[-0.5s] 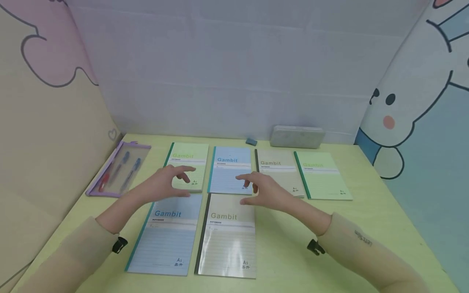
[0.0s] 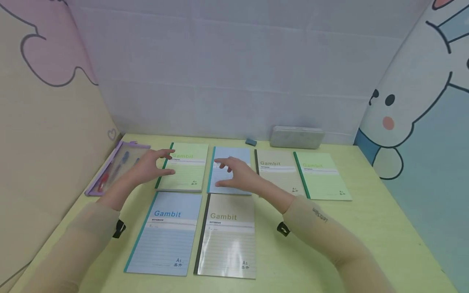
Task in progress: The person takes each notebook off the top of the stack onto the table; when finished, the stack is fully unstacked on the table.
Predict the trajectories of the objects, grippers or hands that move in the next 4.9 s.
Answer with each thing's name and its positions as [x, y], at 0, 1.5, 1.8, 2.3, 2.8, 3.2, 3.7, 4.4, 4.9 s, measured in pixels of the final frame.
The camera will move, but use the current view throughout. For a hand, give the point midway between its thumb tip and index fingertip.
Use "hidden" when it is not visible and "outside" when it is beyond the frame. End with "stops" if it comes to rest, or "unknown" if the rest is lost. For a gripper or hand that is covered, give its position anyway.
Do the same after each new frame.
light green Gambit notebook: [184, 166] [184, 165] [184, 164] [189, 159] [195, 150] [208, 146] [228, 149] [266, 169] [291, 199]
left hand: [173, 162] [168, 163] [168, 161] [171, 156] [177, 146] [186, 140] [205, 142] [241, 160] [265, 186]
right hand: [214, 173] [198, 173] [199, 172] [204, 164] [212, 151] [224, 144] [245, 144] [283, 157] [306, 184]

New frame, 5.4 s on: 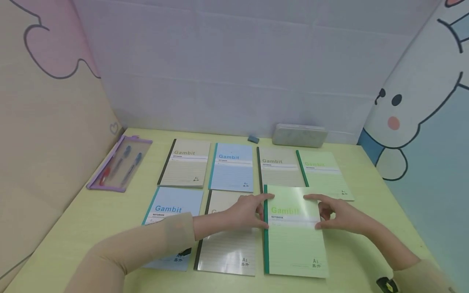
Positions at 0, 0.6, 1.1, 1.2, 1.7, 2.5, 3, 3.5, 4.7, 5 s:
beige Gambit notebook: [185, 162] [185, 162] [185, 162] [185, 162] [185, 162] [185, 162] [185, 162] [186, 162] [193, 144] [204, 136]
left hand: [271, 211] [268, 218] [261, 202] [255, 196] [217, 167] [176, 154] [171, 160] [171, 161] [175, 142] [188, 135]
right hand: [308, 212] [302, 219] [297, 198] [294, 192] [263, 167] [213, 161] [201, 166] [200, 169] [209, 151] [220, 140]

